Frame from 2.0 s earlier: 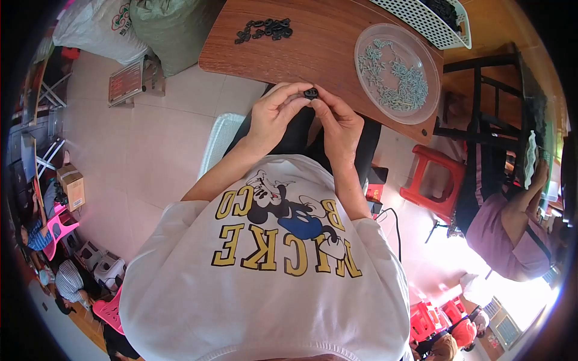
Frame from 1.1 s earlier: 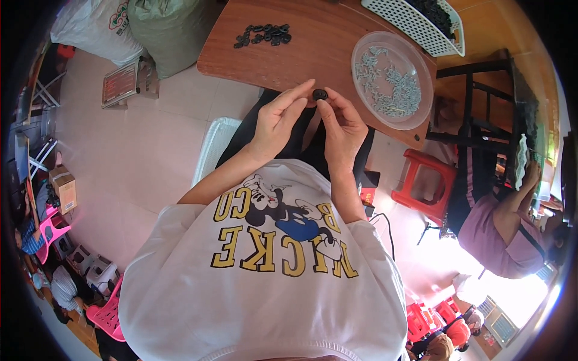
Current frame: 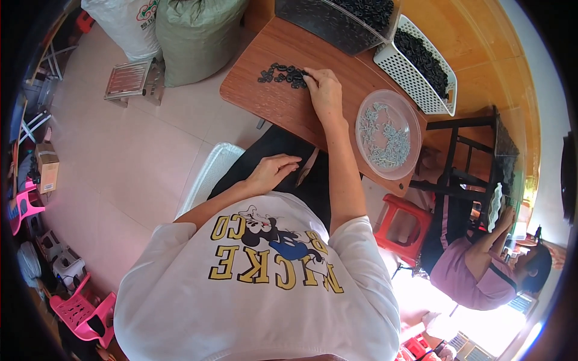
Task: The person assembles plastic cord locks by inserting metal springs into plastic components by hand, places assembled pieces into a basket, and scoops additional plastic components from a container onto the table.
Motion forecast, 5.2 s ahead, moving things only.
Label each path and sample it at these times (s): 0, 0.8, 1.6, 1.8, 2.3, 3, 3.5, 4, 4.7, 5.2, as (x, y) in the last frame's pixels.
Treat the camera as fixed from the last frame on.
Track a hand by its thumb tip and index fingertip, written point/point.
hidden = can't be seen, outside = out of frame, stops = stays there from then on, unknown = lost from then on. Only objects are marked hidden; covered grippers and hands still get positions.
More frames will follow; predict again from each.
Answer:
black plastic cord lock plunger: hidden (306, 74) (256, 181) (318, 178) (320, 171) (320, 171) (364, 163) (352, 159) (344, 159) (336, 154)
small metal spring: hidden hidden hidden hidden hidden hidden (354, 166) (346, 159) (340, 158) (331, 153)
left hand: (293, 166)/(299, 160) (293, 168)/(298, 162) (361, 263)/(367, 259) (352, 260)/(359, 259) (380, 110)/(381, 106) (384, 116)/(388, 111) (350, 150)/(353, 146) (343, 152)/(345, 146) (337, 156)/(339, 150) (297, 101)/(292, 90)
right hand: (310, 75)/(310, 68) (308, 77)/(311, 73) (265, 179)/(257, 178) (322, 180)/(315, 181) (321, 174)/(319, 171) (322, 174)/(320, 170) (364, 169)/(365, 160) (352, 164)/(353, 158) (343, 163)/(344, 159) (335, 159)/(337, 154)

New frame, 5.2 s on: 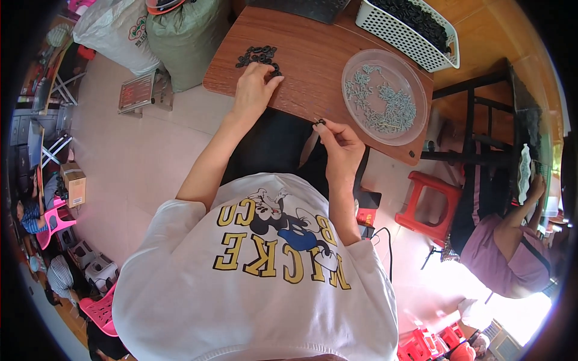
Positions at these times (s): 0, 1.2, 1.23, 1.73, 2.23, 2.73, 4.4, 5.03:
black plastic cord lock plunger: (322, 122) (314, 110) (313, 110) (315, 115) (313, 117) (309, 117) (307, 119) (407, 44)
small metal spring: (316, 121) (315, 104) (315, 104) (315, 109) (312, 113) hidden hidden hidden
black plastic cord lock housing: hidden (313, 95) (313, 96) (309, 100) (307, 106) (309, 113) (302, 118) (404, 43)
left hand: (279, 77)/(272, 68) (301, 95)/(306, 88) (301, 96)/(307, 89) (299, 99)/(305, 92) (299, 106)/(308, 95) (302, 115)/(310, 104) (297, 126)/(303, 111) (292, 137)/(294, 111)
right hand: (321, 127)/(323, 121) (319, 113)/(319, 105) (318, 113)/(319, 106) (318, 117)/(319, 112) (319, 120)/(319, 112) (314, 120)/(317, 110) (306, 125)/(309, 111) (405, 52)/(413, 41)

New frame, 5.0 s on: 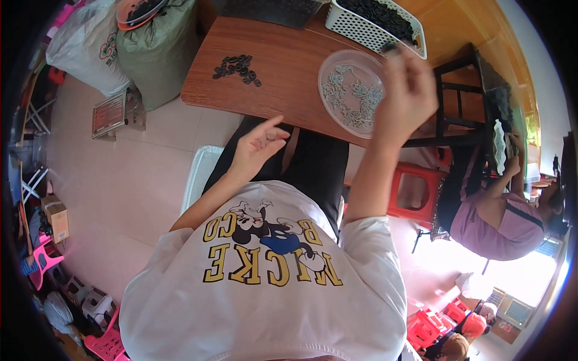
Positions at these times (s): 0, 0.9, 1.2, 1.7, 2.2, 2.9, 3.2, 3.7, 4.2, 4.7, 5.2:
black plastic cord lock plunger: hidden hidden (279, 102) (295, 154) (288, 150) stops
left hand: (279, 142)/(279, 116) (270, 151)/(275, 143) (274, 120)/(279, 111) (350, 76)/(351, 71) (361, 76)/(364, 74) (360, 79)/(360, 78) (359, 80)/(359, 77) (356, 81)/(358, 78) (354, 92)/(358, 90) (349, 88)/(353, 86) (354, 92)/(357, 90)
right hand: (389, 55)/(395, 45) (271, 85)/(275, 83) (284, 105)/(282, 104) (297, 153)/(295, 152) (291, 150)/(286, 148) stops

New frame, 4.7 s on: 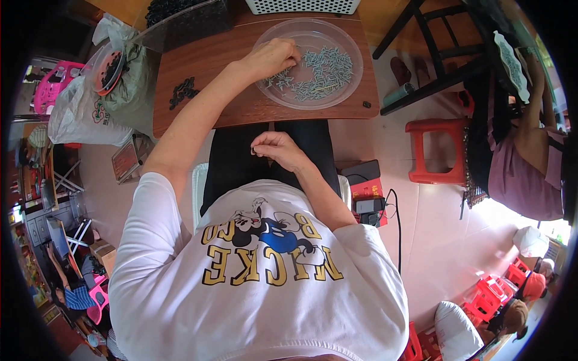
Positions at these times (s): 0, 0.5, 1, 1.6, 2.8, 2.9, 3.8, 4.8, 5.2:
black plastic cord lock plunger: (253, 151) (253, 150) (253, 150) (253, 150) (215, 123) (210, 127) (217, 138) (220, 150) (224, 153)
small metal spring: hidden hidden hidden (303, 65) (208, 130) (205, 129) (215, 142) hidden hidden
left hand: (292, 62)/(297, 58) (300, 65)/(303, 61) (302, 67)/(305, 63) (298, 61)/(302, 59) (196, 125)/(197, 120) (195, 125)/(195, 120) (205, 139)/(208, 133) (210, 152)/(215, 148) (214, 158)/(218, 156)

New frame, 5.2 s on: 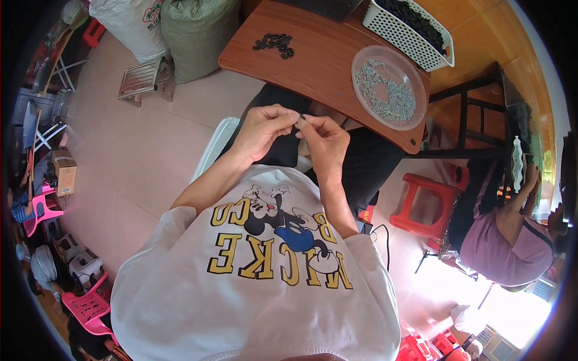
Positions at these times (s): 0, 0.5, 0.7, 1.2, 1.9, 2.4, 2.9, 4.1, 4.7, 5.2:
black plastic cord lock plunger: (302, 117) (301, 114) (301, 116) (314, 111) (314, 93) (315, 82) (328, 71) hidden (326, 84) (326, 82)
small metal spring: hidden hidden hidden (308, 108) (309, 91) (312, 79) (325, 67) hidden hidden hidden
black plastic cord lock housing: hidden hidden hidden hidden (290, 54) (296, 51) (315, 60) (323, 72) (325, 79) (324, 78)
left hand: (292, 116)/(296, 117) (291, 110)/(295, 111) (293, 114)/(296, 114) (278, 78)/(281, 72) (286, 57)/(294, 49) (291, 53)/(299, 46) (307, 58)/(314, 54) (315, 72)/(318, 68) (318, 83)/(321, 75) (318, 88)/(323, 74)
right hand: (302, 122)/(303, 119) (303, 116)/(303, 113) (303, 120)/(304, 118) (313, 114)/(313, 112) (317, 95)/(317, 93) (319, 86)/(317, 79) (331, 75)/(330, 70) unknown

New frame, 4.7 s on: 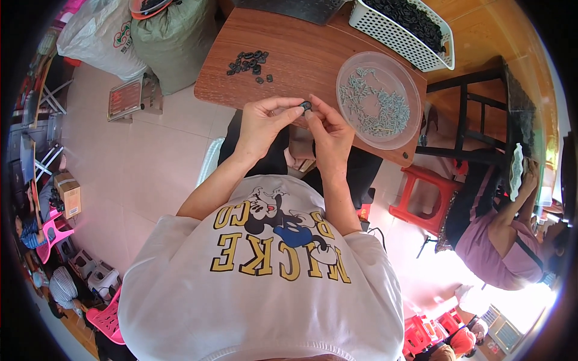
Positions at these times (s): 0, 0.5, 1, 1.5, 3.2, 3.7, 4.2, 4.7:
black plastic cord lock plunger: (269, 78) (269, 78) (269, 78) (269, 78) (307, 148) (328, 159) (361, 152) (359, 131)
left hand: (297, 112)/(301, 102) (298, 120)/(303, 103) (299, 119)/(305, 103) (301, 120)/(307, 107) (350, 106)/(352, 101) (372, 100)/(372, 95) (370, 100)/(374, 97) (337, 115)/(342, 113)
right hand: (308, 114)/(312, 98) (307, 118)/(308, 102) (307, 119)/(311, 103) (311, 122)/(313, 107) (307, 152)/(309, 148) (327, 162)/(328, 158) (357, 156)/(360, 148) (358, 136)/(361, 125)

